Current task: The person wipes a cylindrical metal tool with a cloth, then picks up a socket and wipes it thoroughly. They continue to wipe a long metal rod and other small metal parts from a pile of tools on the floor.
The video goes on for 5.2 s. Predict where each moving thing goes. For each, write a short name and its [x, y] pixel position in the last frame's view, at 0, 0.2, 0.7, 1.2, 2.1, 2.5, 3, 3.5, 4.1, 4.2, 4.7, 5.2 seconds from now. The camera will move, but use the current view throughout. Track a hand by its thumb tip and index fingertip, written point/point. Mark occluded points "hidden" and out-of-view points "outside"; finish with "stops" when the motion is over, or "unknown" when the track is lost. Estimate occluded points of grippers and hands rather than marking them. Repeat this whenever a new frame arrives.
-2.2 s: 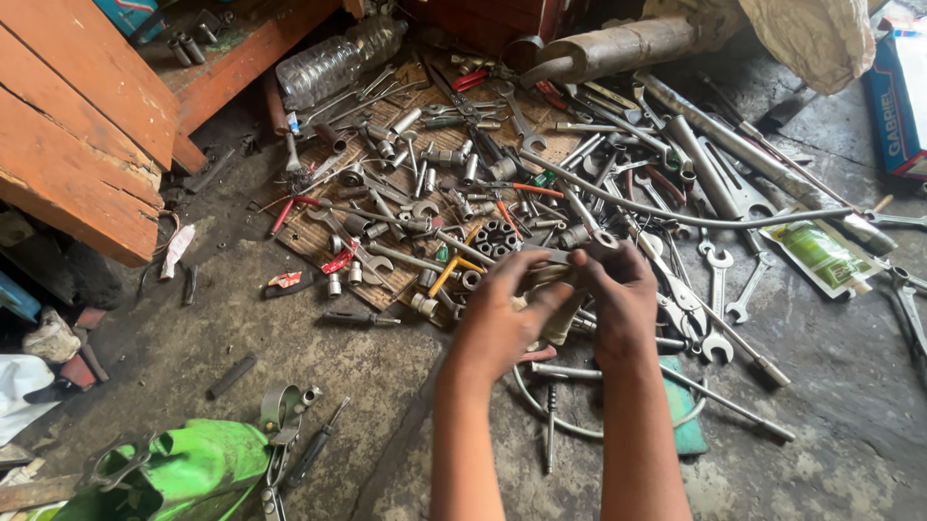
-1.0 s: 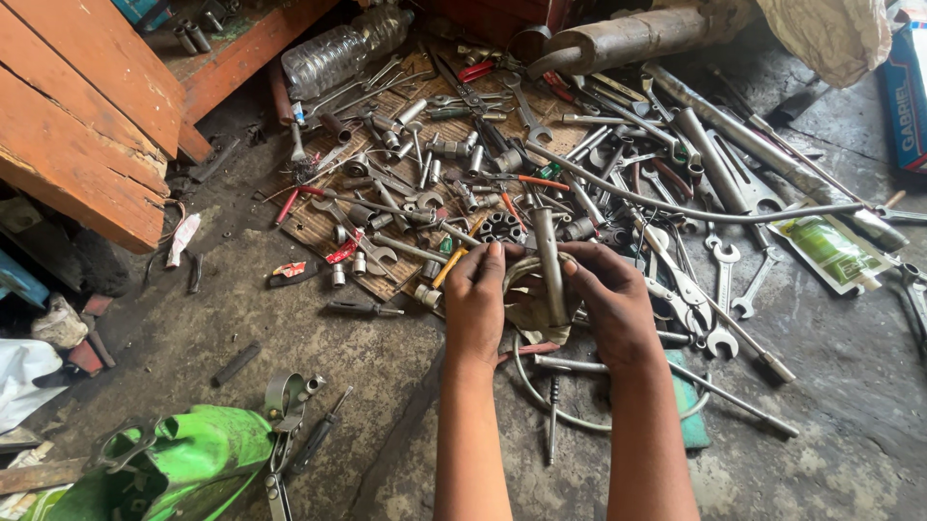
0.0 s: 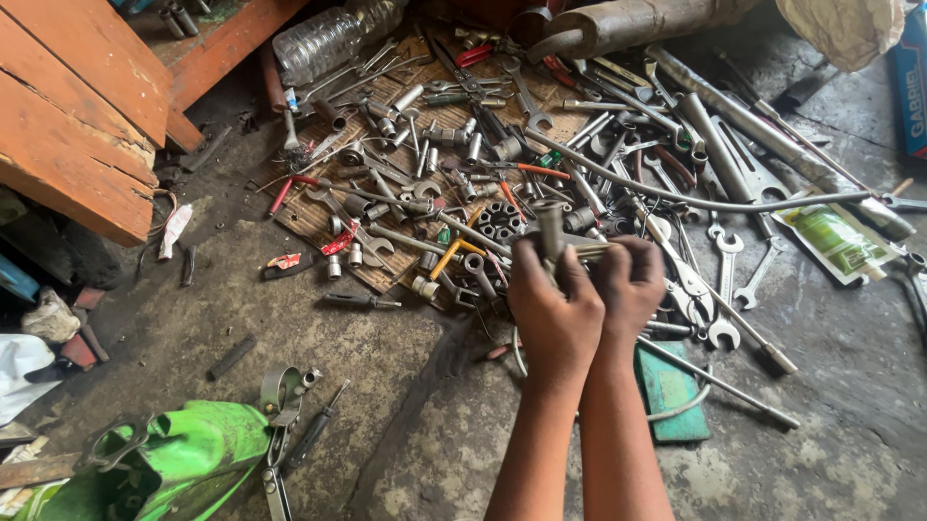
tubular metal box spanner: [553, 246] [487, 251] [484, 247] [498, 243] [503, 238] [504, 238] [505, 240] [512, 257] [500, 257] [489, 261] [498, 269] [506, 258]
dirty olive cloth: [587, 260] [618, 296] [623, 303] [620, 306] [614, 307] [609, 306] [574, 298] [571, 299] [547, 323] stops
left hand: [568, 249]/[548, 241] [482, 242]/[494, 235] [459, 245]/[493, 201] [483, 238]/[495, 203] [485, 247]/[475, 202] [488, 247]/[477, 199] [493, 240]/[478, 203] [533, 241]/[511, 228] [525, 252]/[488, 232] [512, 252]/[480, 234] [481, 246]/[485, 239] [487, 240]/[489, 217]
right hand: [617, 245]/[613, 243] [703, 264]/[690, 267] [720, 270]/[702, 266] [713, 277]/[704, 278] [702, 276]/[696, 278] [687, 263]/[680, 257] [617, 235]/[606, 236] [613, 235]/[596, 233] [532, 266]/[520, 243] [526, 277]/[517, 251] [564, 252]/[541, 257] [594, 244]/[572, 252]

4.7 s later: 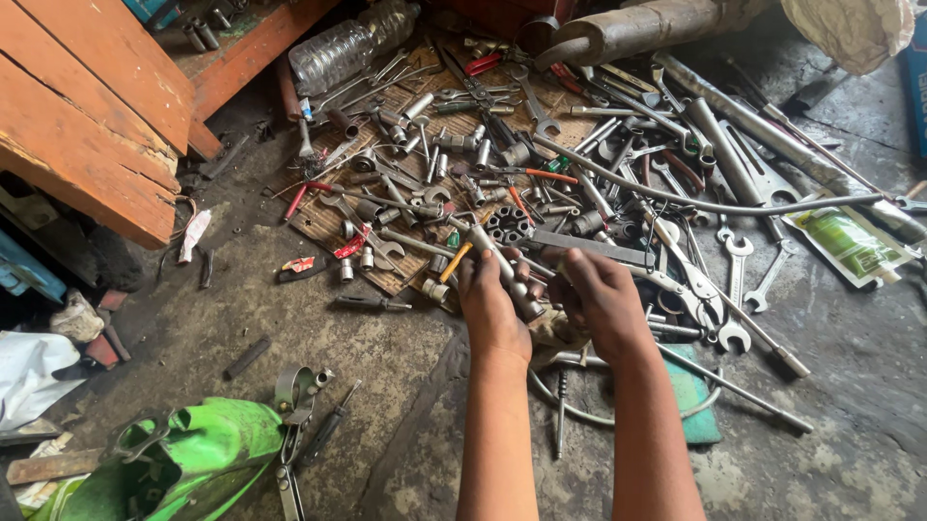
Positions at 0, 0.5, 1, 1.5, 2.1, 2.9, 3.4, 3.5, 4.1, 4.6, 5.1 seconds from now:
tubular metal box spanner: [505, 274] [514, 262] [523, 260] [513, 260] [503, 258] [518, 264] [500, 260] [504, 259] [507, 254] [522, 253] [505, 253]
left hand: [489, 251]/[494, 244] [495, 244]/[497, 222] [508, 244]/[511, 222] [495, 249]/[493, 218] [485, 247]/[490, 218] [504, 247]/[520, 229] [480, 244]/[492, 219] [485, 242]/[497, 219] [488, 234]/[499, 211] [505, 226]/[527, 214] [486, 234]/[501, 217]
right hand: [572, 256]/[548, 261] [601, 248]/[580, 257] [552, 268]/[549, 267] [537, 264]/[537, 264] [528, 272]/[529, 267] [534, 279]/[535, 279] [522, 283]/[524, 281] [528, 276]/[527, 273] [535, 274]/[531, 267] [537, 270]/[539, 264] [532, 281]/[527, 266]

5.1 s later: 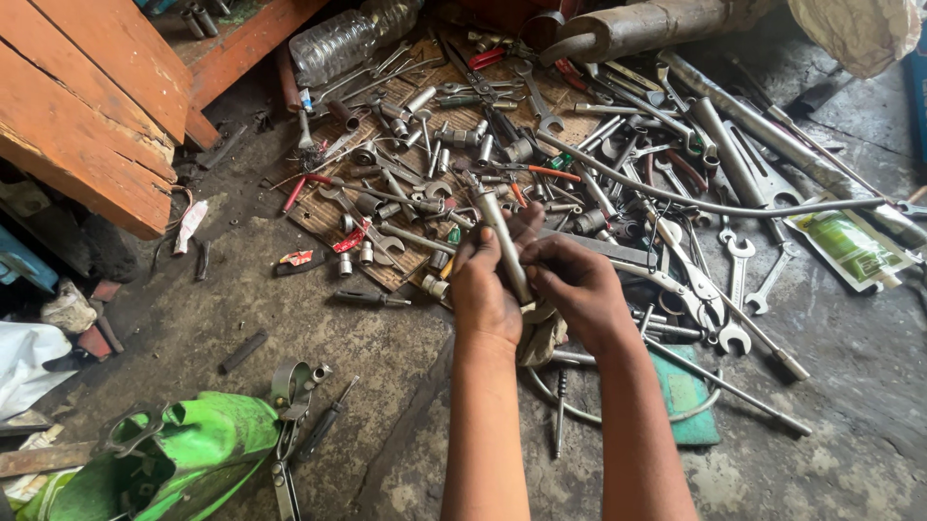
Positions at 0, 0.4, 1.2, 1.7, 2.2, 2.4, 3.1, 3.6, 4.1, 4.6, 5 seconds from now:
tubular metal box spanner: [505, 247] [517, 244] [521, 245] [541, 249] [550, 251] [549, 250] [555, 221] [580, 215] [566, 218] [564, 211] [582, 217]
dirty olive cloth: [540, 331] [539, 326] [542, 328] [546, 335] [547, 336] [547, 336] hidden hidden [563, 331] [561, 326] [560, 323]
left hand: [487, 228]/[502, 211] [502, 219]/[527, 205] [509, 216]/[523, 201] [533, 221]/[531, 200] [542, 219]/[539, 210] [541, 221]/[537, 210] [560, 220]/[548, 203] [574, 247]/[565, 249] [566, 253]/[565, 248] [571, 252]/[554, 243] [564, 246]/[560, 241]
right hand: [533, 276]/[528, 261] [532, 266]/[529, 259] [542, 264]/[538, 258] [558, 274]/[548, 264] [564, 270]/[564, 258] [565, 267]/[557, 260] [572, 271]/[560, 250] [586, 255]/[576, 242] [580, 257]/[577, 245] [585, 248]/[578, 241] [598, 247]/[592, 240]

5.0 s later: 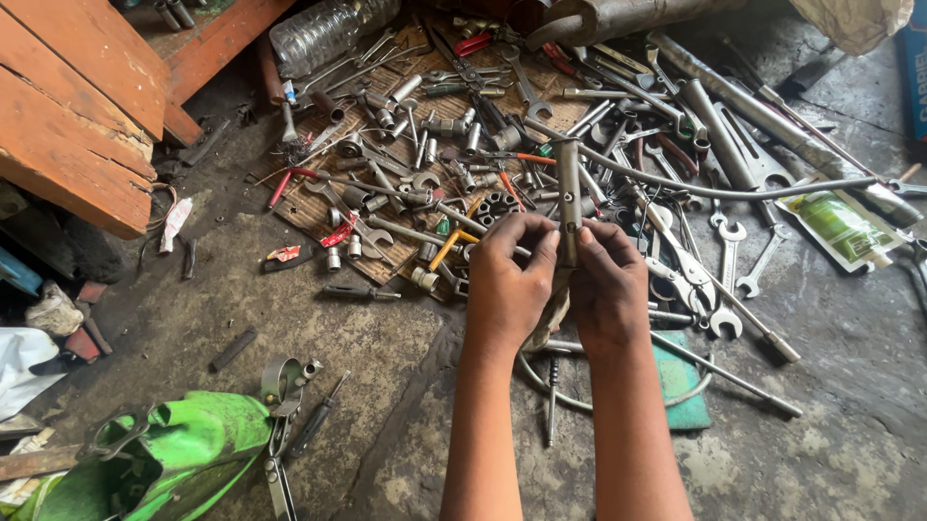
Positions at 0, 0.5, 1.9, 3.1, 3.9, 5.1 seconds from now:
tubular metal box spanner: [569, 204] [546, 209] [544, 231] [304, 369] [309, 385] [309, 385]
dirty olive cloth: [550, 313] [552, 310] [536, 319] [575, 299] [582, 266] [500, 307]
left hand: [553, 234]/[549, 230] [552, 234]/[549, 233] [549, 242]/[548, 239] [313, 380]/[293, 382] [575, 295]/[569, 285] [455, 215]/[468, 208]
right hand: [588, 234]/[582, 228] [573, 239]/[576, 225] [565, 236]/[572, 214] [676, 259]/[665, 252] [603, 230]/[592, 209] [505, 305]/[486, 310]

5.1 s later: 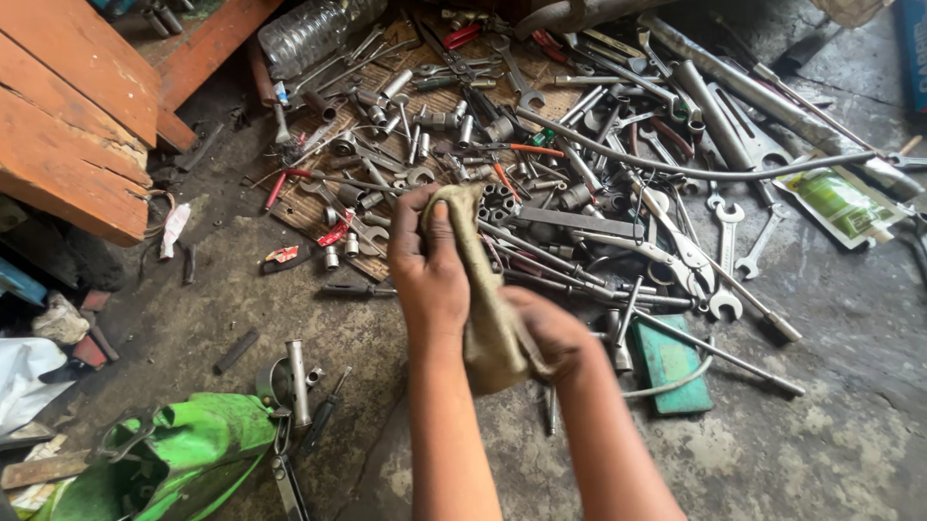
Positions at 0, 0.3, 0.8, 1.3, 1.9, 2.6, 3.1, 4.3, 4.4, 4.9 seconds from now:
dirty olive cloth: [487, 297] [514, 281] [778, 209] [783, 234] [742, 208] [771, 206] [786, 259] [751, 278] [750, 277] [699, 252]
short reddish hose piece: hidden hidden [528, 320] [425, 300] [388, 275] [362, 301] [362, 301] [248, 131] [206, 102] [213, 136]
left hand: [438, 206]/[452, 200] [432, 206]/[430, 193] [497, 326]/[488, 315] [401, 311]/[395, 314] [366, 291]/[363, 298] [737, 299]/[750, 244] [754, 368]/[780, 331] [275, 231]/[258, 241] [316, 267]/[316, 268] [442, 284]/[428, 264]
right hand: [493, 295]/[475, 300] [523, 259]/[504, 261] [803, 186]/[762, 176] [870, 250]/[808, 197] [858, 192]/[822, 173] [787, 228]/[760, 212] [779, 224]/[756, 210] [808, 197]/[798, 181] [798, 198]/[791, 183] [731, 177]/[730, 164]

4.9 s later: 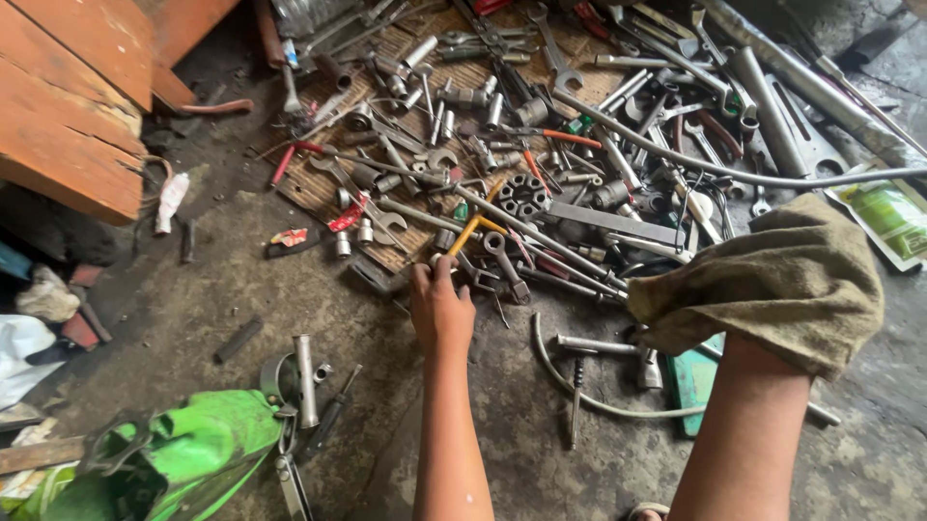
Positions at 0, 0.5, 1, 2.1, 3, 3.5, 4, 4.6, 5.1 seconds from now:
dirty olive cloth: [775, 285] [712, 276] [616, 294] [653, 326] [641, 333] [638, 325] [648, 338] [625, 317] [631, 312]
large steel socket: [436, 281] [427, 272] [575, 288] [695, 375] [697, 386] [649, 350] [685, 396] [605, 337] [637, 292]
left hand: [466, 287]/[452, 265] [401, 272]/[402, 263] [489, 204]/[512, 201] [654, 255]/[582, 254] [579, 239]/[593, 263] [580, 244]/[587, 253] [572, 238]/[586, 265] [540, 237]/[563, 257] [617, 271]/[582, 258]
right hand: [831, 205]/[823, 185] [741, 201]/[748, 180] [555, 297]/[565, 241] [565, 256]/[562, 243] [559, 268]/[560, 281] [552, 263]/[558, 264] [547, 311]/[564, 292] [535, 338]/[532, 251] [645, 225]/[584, 223]

